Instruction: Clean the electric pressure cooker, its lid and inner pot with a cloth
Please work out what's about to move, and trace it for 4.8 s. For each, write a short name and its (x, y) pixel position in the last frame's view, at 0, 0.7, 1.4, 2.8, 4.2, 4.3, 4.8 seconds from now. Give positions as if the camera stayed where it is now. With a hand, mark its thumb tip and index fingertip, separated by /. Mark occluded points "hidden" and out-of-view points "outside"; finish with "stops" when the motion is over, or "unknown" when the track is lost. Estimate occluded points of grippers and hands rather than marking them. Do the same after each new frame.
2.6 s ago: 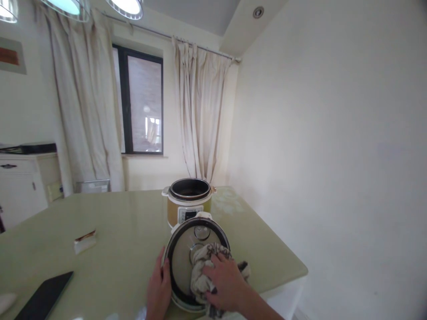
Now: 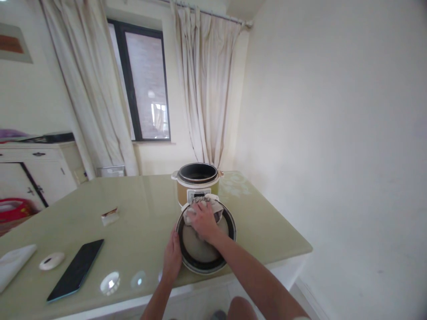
grey and white patterned cloth: (204, 212) (195, 225) (196, 233) (197, 236) (209, 248) (200, 244) (228, 231)
right hand: (189, 219)/(188, 217) (186, 236)/(184, 228) (185, 246)/(185, 238) (179, 250)/(183, 240) (197, 274)/(196, 252) (186, 264)/(185, 249) (217, 234)/(217, 225)

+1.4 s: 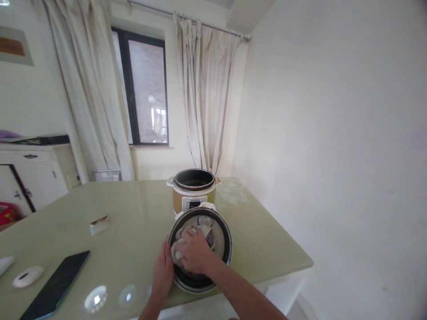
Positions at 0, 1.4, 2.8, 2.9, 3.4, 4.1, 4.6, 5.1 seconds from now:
grey and white patterned cloth: (190, 244) (191, 247) (203, 261) (194, 256) (224, 242) (197, 223) (206, 254) (216, 227)
left hand: (167, 244)/(171, 236) (167, 246)/(170, 241) (165, 246)/(170, 239) (166, 246)/(169, 240) (167, 245)/(170, 238) (167, 245)/(169, 239) (209, 272)/(210, 243) (223, 234)/(229, 237)
right hand: (178, 258)/(178, 250) (172, 263)/(176, 251) (189, 291)/(189, 266) (178, 278)/(177, 261) (213, 245)/(212, 234) (186, 231)/(185, 220) (228, 239)/(227, 229) (237, 237)/(229, 232)

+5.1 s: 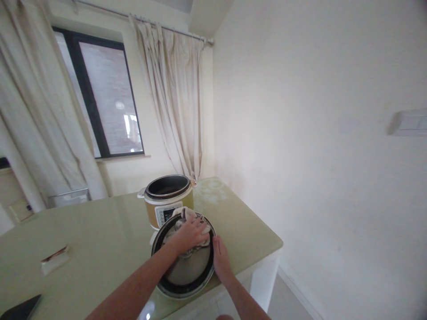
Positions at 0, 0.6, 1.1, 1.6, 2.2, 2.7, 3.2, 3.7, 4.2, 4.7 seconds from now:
round pressure cooker lid: (185, 254) (180, 255) (183, 257) (182, 265) (220, 227) (210, 192) stops
grey and white patterned cloth: (193, 231) (171, 270) (187, 227) (155, 285) (134, 263) (133, 267) (131, 270) (131, 273) (130, 270) (133, 259)
gold inner pot with black lining: (168, 188) (168, 188) (168, 188) (168, 188) (168, 188) (168, 188) (168, 188) (168, 187) (173, 180) (196, 248)
left hand: (201, 237)/(208, 238) (178, 278)/(183, 258) (192, 225)/(199, 221) (148, 274)/(154, 256) (133, 259)/(126, 250) (130, 262)/(126, 252) (132, 261)/(128, 251) (132, 260)/(127, 250) (132, 259)/(127, 249) (126, 245)/(128, 246)
right hand: (215, 237)/(209, 233) (212, 236)/(206, 235) (213, 236)/(205, 237) (211, 236)/(205, 238) (244, 224)/(246, 220) (218, 193)/(226, 194) (214, 184)/(223, 179) (166, 190)/(169, 193) (197, 169)/(195, 175) (196, 258)/(199, 262)

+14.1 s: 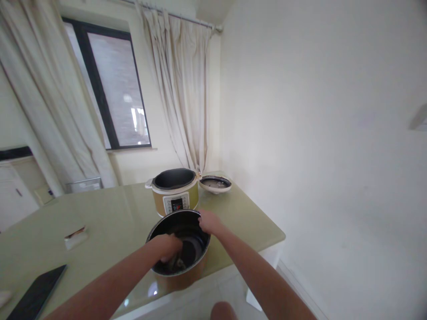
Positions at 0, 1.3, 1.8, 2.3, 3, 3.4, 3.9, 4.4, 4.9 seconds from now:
grey and white patterned cloth: (175, 257) (176, 245) (169, 247) (197, 214) (194, 240) (189, 232) (202, 220) (209, 245) (208, 245)
gold inner pot with black lining: (179, 247) (177, 241) (180, 240) (183, 241) (186, 240) (186, 240) (181, 238) (172, 242) (175, 240)
left hand: (167, 259)/(178, 257) (179, 222)/(179, 221) (156, 226)/(162, 217) (160, 227)/(166, 218) (163, 227)/(169, 217) (162, 230)/(170, 214) (205, 245)/(203, 245) (195, 254)/(197, 240) (184, 256)/(183, 257)
right hand: (200, 220)/(198, 217) (199, 219)/(198, 212) (165, 257)/(159, 250) (183, 226)/(181, 228) (187, 253)/(186, 239) (192, 246)/(187, 231) (200, 235)/(199, 215) (212, 236)/(207, 232) (213, 229)/(209, 224)

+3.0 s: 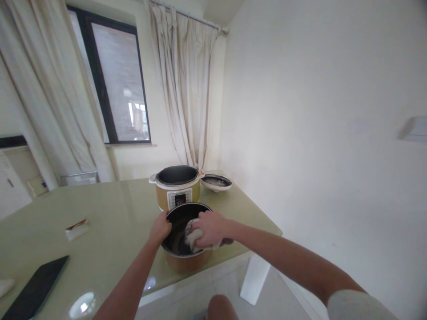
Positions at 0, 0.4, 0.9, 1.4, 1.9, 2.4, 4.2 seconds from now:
grey and white patterned cloth: (199, 235) (195, 227) (206, 215) (212, 240) (211, 240) (215, 230) (212, 230)
gold inner pot with black lining: (189, 236) (189, 235) (186, 233) (177, 236) (179, 234) (184, 232) (179, 236)
left hand: (166, 222)/(172, 213) (166, 225)/(173, 210) (209, 240)/(206, 240) (199, 248)/(200, 235) (189, 250)/(187, 251) (202, 248)/(202, 244) (184, 255)/(185, 254)
right hand: (193, 246)/(191, 233) (197, 240)/(192, 225) (204, 230)/(203, 211) (215, 231)/(209, 228) (217, 224)/(212, 220) (218, 221)/(215, 214) (213, 221)/(211, 213)

